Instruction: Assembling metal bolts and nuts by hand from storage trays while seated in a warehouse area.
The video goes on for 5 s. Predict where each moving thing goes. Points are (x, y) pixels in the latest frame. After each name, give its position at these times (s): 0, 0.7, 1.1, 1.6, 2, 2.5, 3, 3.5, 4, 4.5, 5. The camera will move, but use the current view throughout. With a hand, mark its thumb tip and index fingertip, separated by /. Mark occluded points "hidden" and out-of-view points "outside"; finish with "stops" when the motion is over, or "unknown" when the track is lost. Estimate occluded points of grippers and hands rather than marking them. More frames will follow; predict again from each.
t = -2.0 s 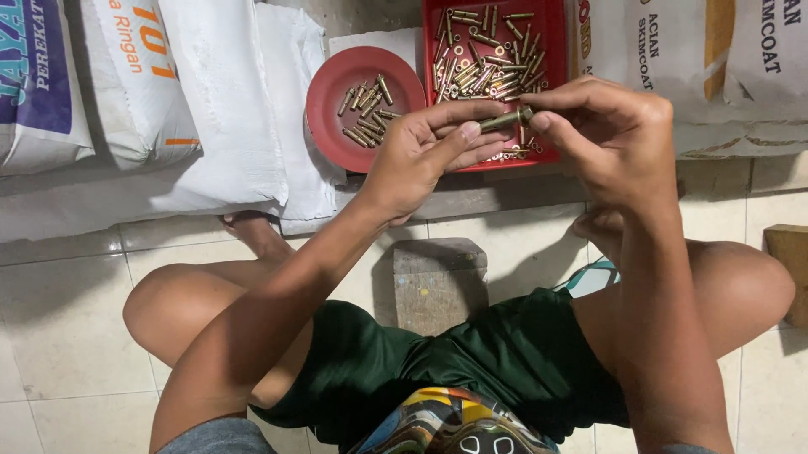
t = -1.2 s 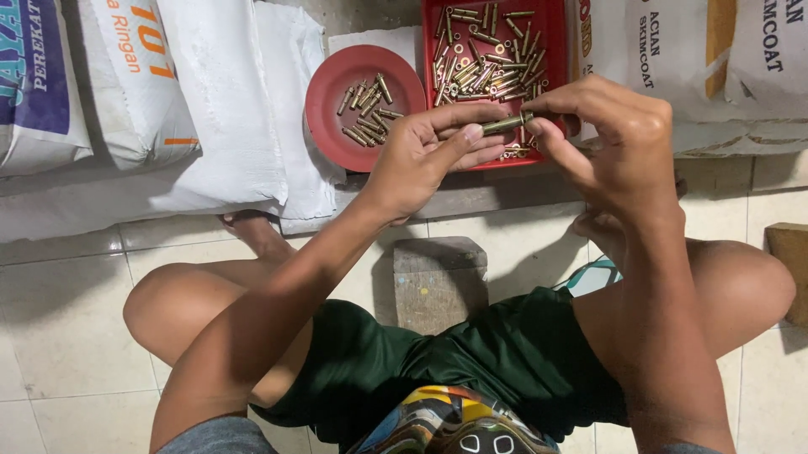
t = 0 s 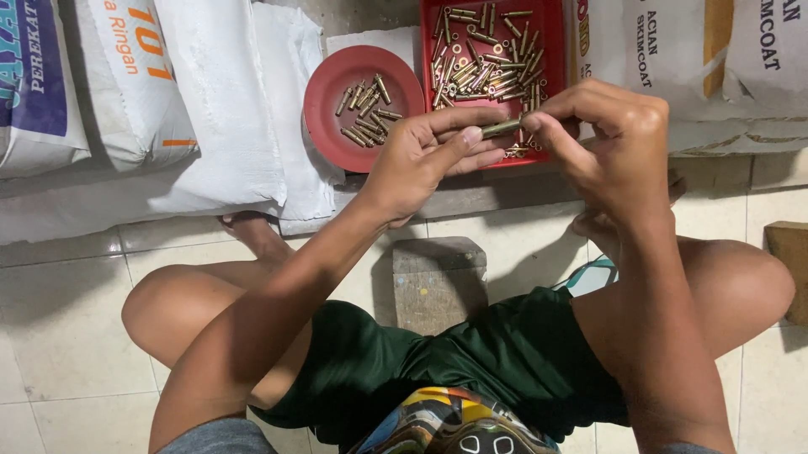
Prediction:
brass sleeve anchor bolt: (501, 127) (504, 133) (505, 130) (501, 127) (499, 129) (499, 129) (497, 130) (499, 130) (496, 129) (490, 127) (473, 111)
small brass hex nut: (526, 122) (528, 128) (530, 126) (523, 125) (522, 126) (523, 126) (520, 127) (523, 127) (519, 126) (512, 123) (497, 111)
left hand: (482, 137)/(503, 115) (487, 142)/(506, 122) (483, 138)/(503, 115) (479, 135)/(501, 113) (479, 136)/(498, 110) (480, 140)/(495, 107) (479, 138)/(495, 102) (477, 139)/(495, 103) (475, 136)/(493, 102) (469, 135)/(486, 101) (441, 115)/(462, 106)
right hand: (523, 112)/(534, 125) (528, 114)/(534, 140) (559, 93)/(541, 128) (524, 142)/(521, 113) (519, 138)/(519, 115) (532, 116)/(523, 104) (515, 132)/(518, 122) (546, 117)/(521, 103) (517, 136)/(518, 116) (511, 131)/(507, 110) (492, 116)/(489, 95)

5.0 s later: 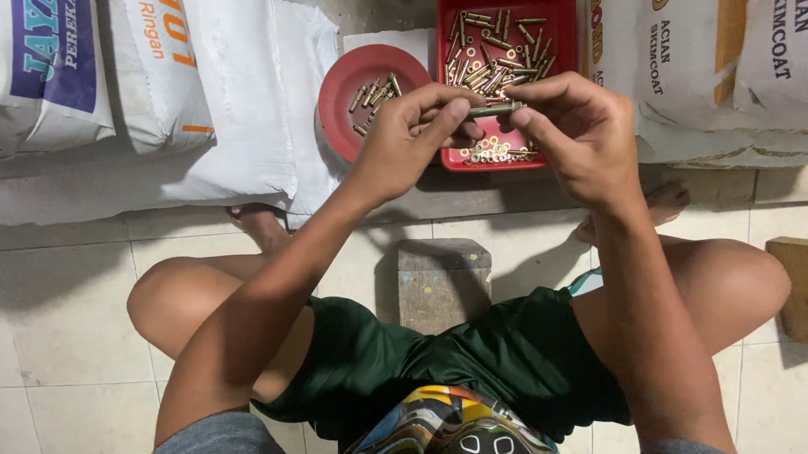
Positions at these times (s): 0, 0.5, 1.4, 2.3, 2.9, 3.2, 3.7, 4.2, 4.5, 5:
brass sleeve anchor bolt: (490, 110) (448, 99) (388, 88) stops
small brass hex nut: (518, 107) (467, 102) hidden hidden hidden hidden hidden hidden hidden hidden
brass sleeve anchor bolt: hidden hidden hidden hidden hidden hidden hidden (492, 112) (504, 76) (480, 113)
left hand: (465, 108)/(484, 101) (420, 102)/(431, 90) (437, 153)/(431, 122) (455, 119)/(464, 94) (515, 336)/(533, 304) (519, 388)/(557, 339) outside/(564, 402) (508, 350)/(554, 321) (480, 89)/(471, 68) (481, 95)/(490, 112)
right hand: (512, 112)/(510, 92) (466, 107)/(463, 101) (465, 301)/(454, 284) (516, 143)/(518, 130) (492, 152)/(494, 134) (490, 125)/(486, 105) (484, 123)/(480, 117) (495, 117)/(494, 111) (510, 89)/(514, 84) (484, 144)/(494, 123)

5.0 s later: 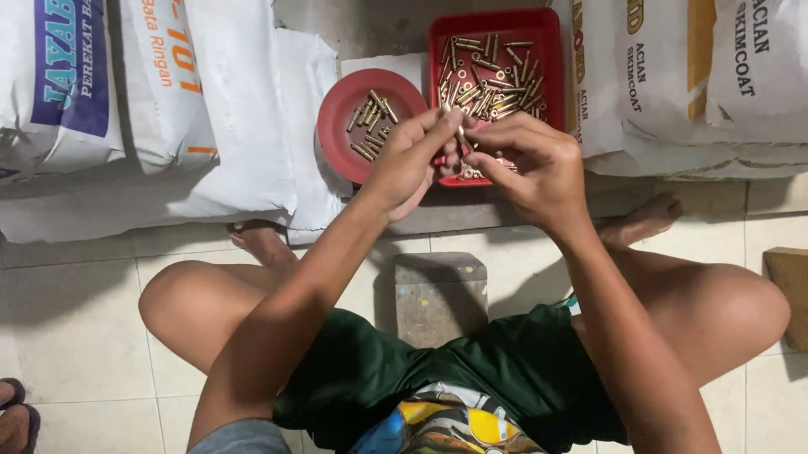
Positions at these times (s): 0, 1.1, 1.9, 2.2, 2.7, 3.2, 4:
brass sleeve anchor bolt: (457, 129) (451, 122) (458, 135) (454, 118) (476, 121) (468, 121) (457, 125)
flat brass washer: hidden hidden hidden hidden (494, 116) (481, 115) (473, 118)
left hand: (457, 112)/(467, 128) (443, 140)/(445, 133) (445, 148)/(446, 128) (442, 134)/(444, 118) (459, 133)/(465, 116) (456, 134)/(462, 115) (446, 136)/(452, 123)
right hand: (461, 157)/(470, 137) (482, 125)/(475, 124) (477, 150)/(479, 153) (496, 105)/(499, 89) (500, 112)/(505, 104) (485, 110)/(484, 102) (464, 164)/(470, 150)

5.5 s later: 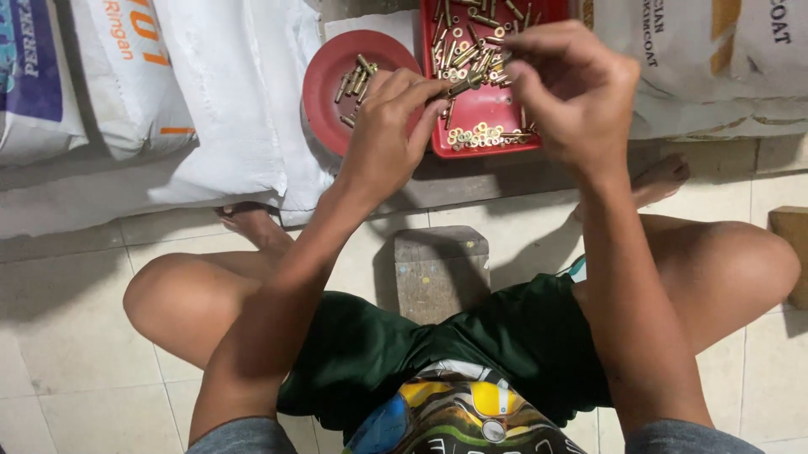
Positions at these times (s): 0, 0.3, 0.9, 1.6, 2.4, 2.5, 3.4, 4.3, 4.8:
brass sleeve anchor bolt: (462, 86) (470, 88) (468, 89) (472, 93) (478, 99) (479, 100) (480, 102) (478, 100) (473, 97)
flat brass washer: (477, 78) (484, 81) (483, 83) (487, 87) (493, 95) (494, 95) (495, 97) (493, 96) (488, 92)
small brass hex nut: (508, 61) (494, 78) (490, 80) (494, 84) (499, 92) (500, 93) (502, 94) (500, 94) (493, 91)
left hand: (443, 102)/(449, 84) (452, 103)/(457, 85) (449, 103)/(458, 85) (455, 107)/(461, 89) (460, 112)/(468, 91) (460, 114)/(471, 91) (461, 116)/(468, 95) (458, 116)/(466, 95) (454, 112)/(459, 88)
right hand: (515, 58)/(511, 42) (501, 80)/(496, 65) (488, 83)/(494, 70) (492, 81)/(497, 77) (491, 92)/(499, 80) (491, 89)/(511, 83) (504, 81)/(532, 118) (499, 106)/(498, 85) (490, 92)/(492, 79)

